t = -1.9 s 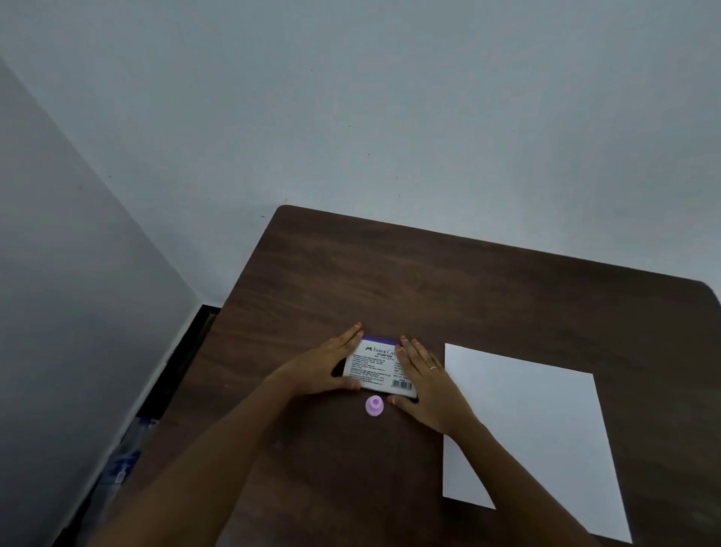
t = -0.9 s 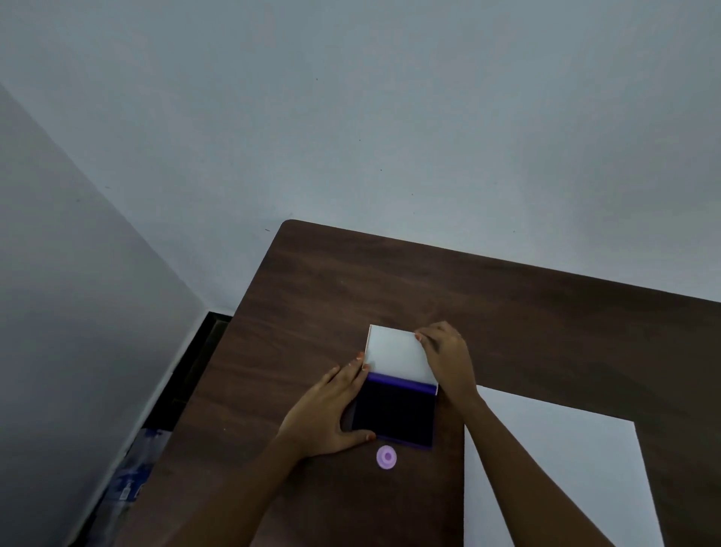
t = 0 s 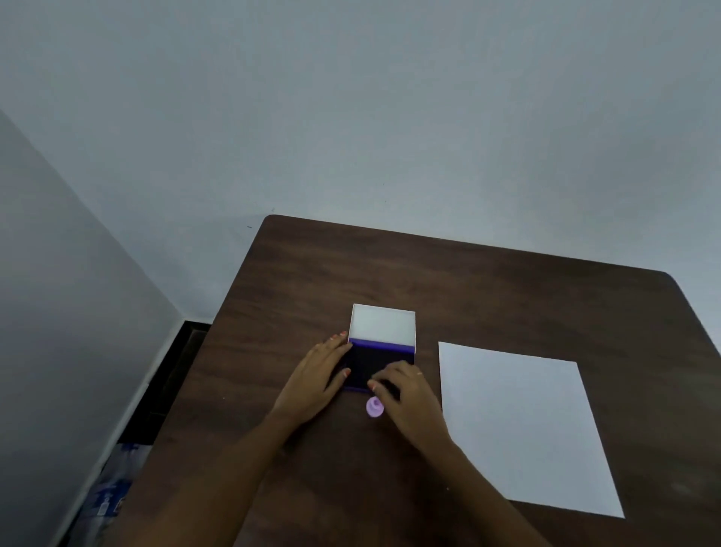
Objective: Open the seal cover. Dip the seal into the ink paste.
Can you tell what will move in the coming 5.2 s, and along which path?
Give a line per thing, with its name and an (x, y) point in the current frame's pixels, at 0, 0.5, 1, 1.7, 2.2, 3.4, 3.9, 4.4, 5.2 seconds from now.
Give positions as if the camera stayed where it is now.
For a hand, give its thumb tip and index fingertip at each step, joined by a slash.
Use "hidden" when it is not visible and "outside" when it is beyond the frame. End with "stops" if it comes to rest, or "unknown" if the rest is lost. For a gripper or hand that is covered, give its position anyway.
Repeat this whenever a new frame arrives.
small lilac seal stamp: (375, 406) (391, 393) (401, 374) (427, 359) (447, 361) (455, 344) (391, 349) (360, 349) (357, 356)
round seal cap with yellow smiley: hidden (380, 393) (389, 374) (384, 378) (382, 421) stops
left hand: (347, 367)/(350, 336) (363, 397)/(368, 375) (393, 383)/(396, 360) (389, 384)/(387, 368) (393, 432)/(395, 398) (478, 436)/(463, 391) (368, 389)/(346, 330) (367, 389)/(346, 337) (367, 388)/(348, 338)
right hand: (371, 384)/(373, 373) (388, 390)/(388, 385) (400, 374)/(394, 366) (425, 363)/(422, 352) (448, 365)/(441, 347) (453, 339)/(454, 342) (387, 344)/(388, 342) (359, 346)/(362, 341) (354, 354)/(357, 343)

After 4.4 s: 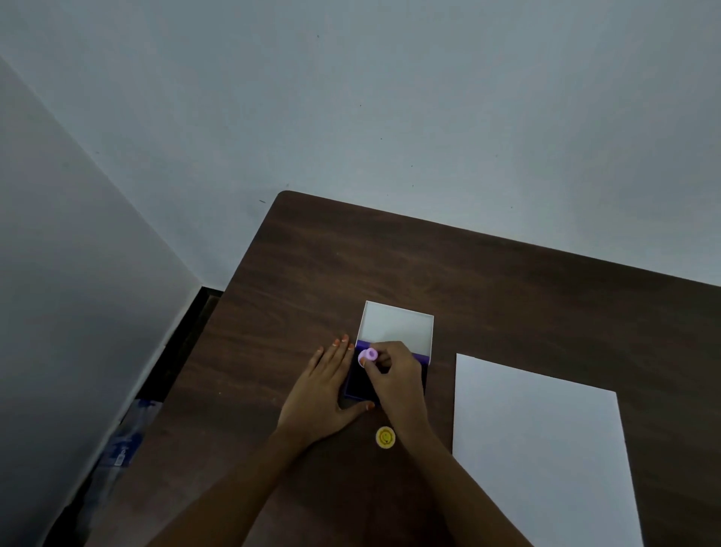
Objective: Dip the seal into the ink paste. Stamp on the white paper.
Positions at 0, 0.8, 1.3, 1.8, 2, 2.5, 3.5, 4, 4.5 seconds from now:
small lilac seal stamp: (368, 356) (365, 362) (368, 359) (438, 351) (454, 355) (536, 359) (468, 370) stops
left hand: (372, 399)/(354, 340) (372, 398)/(357, 341) (373, 398)/(355, 340) (362, 381)/(349, 336) (367, 365)/(363, 336) (517, 473)/(501, 400) (508, 489)/(481, 430) (503, 525)/(470, 458) (498, 521)/(463, 433)
right hand: (368, 352)/(372, 346) (361, 359)/(366, 346) (364, 357)/(367, 350) (435, 372)/(419, 342) (454, 364)/(441, 346) (537, 360)/(523, 349) (468, 370)/(474, 365) stops

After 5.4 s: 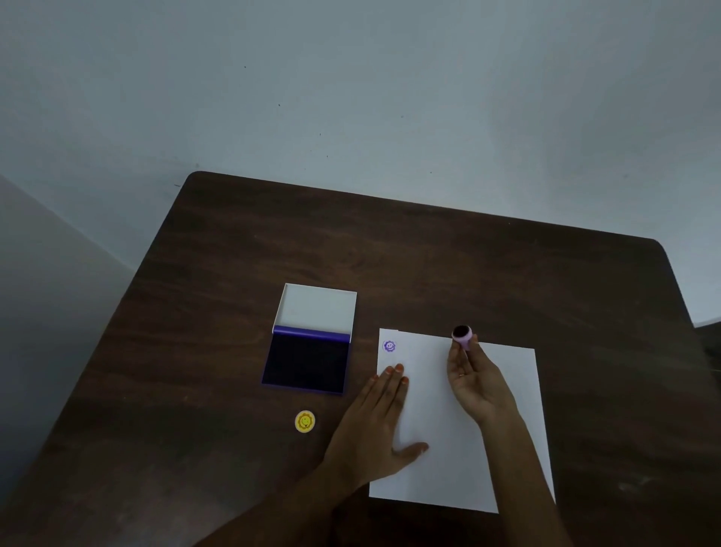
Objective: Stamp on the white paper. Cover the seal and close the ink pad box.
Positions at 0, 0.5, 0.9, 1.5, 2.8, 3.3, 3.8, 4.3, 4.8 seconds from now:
small lilac seal stamp: (463, 336) (463, 348) (458, 358) (408, 381) (276, 415) (281, 424) (282, 418) (278, 423) (278, 423)
round seal cap with yellow smiley: (304, 421) (304, 421) (304, 421) (305, 420) (286, 396) (289, 409) hidden hidden hidden
left hand: (428, 450)/(402, 382) (427, 440)/(405, 370) (426, 436)/(406, 369) (312, 423)/(315, 393) (273, 405)/(287, 394) (280, 418)/(291, 404) (236, 371)/(247, 364) (281, 315)/(267, 299) (264, 315)/(267, 297)
right hand: (464, 340)/(462, 337) (469, 349)/(461, 341) (465, 357)/(456, 350) (426, 368)/(414, 359) (281, 396)/(299, 385) (283, 409)/(298, 399) (281, 411)/(290, 398) (341, 318)/(355, 311) (347, 319)/(363, 302)

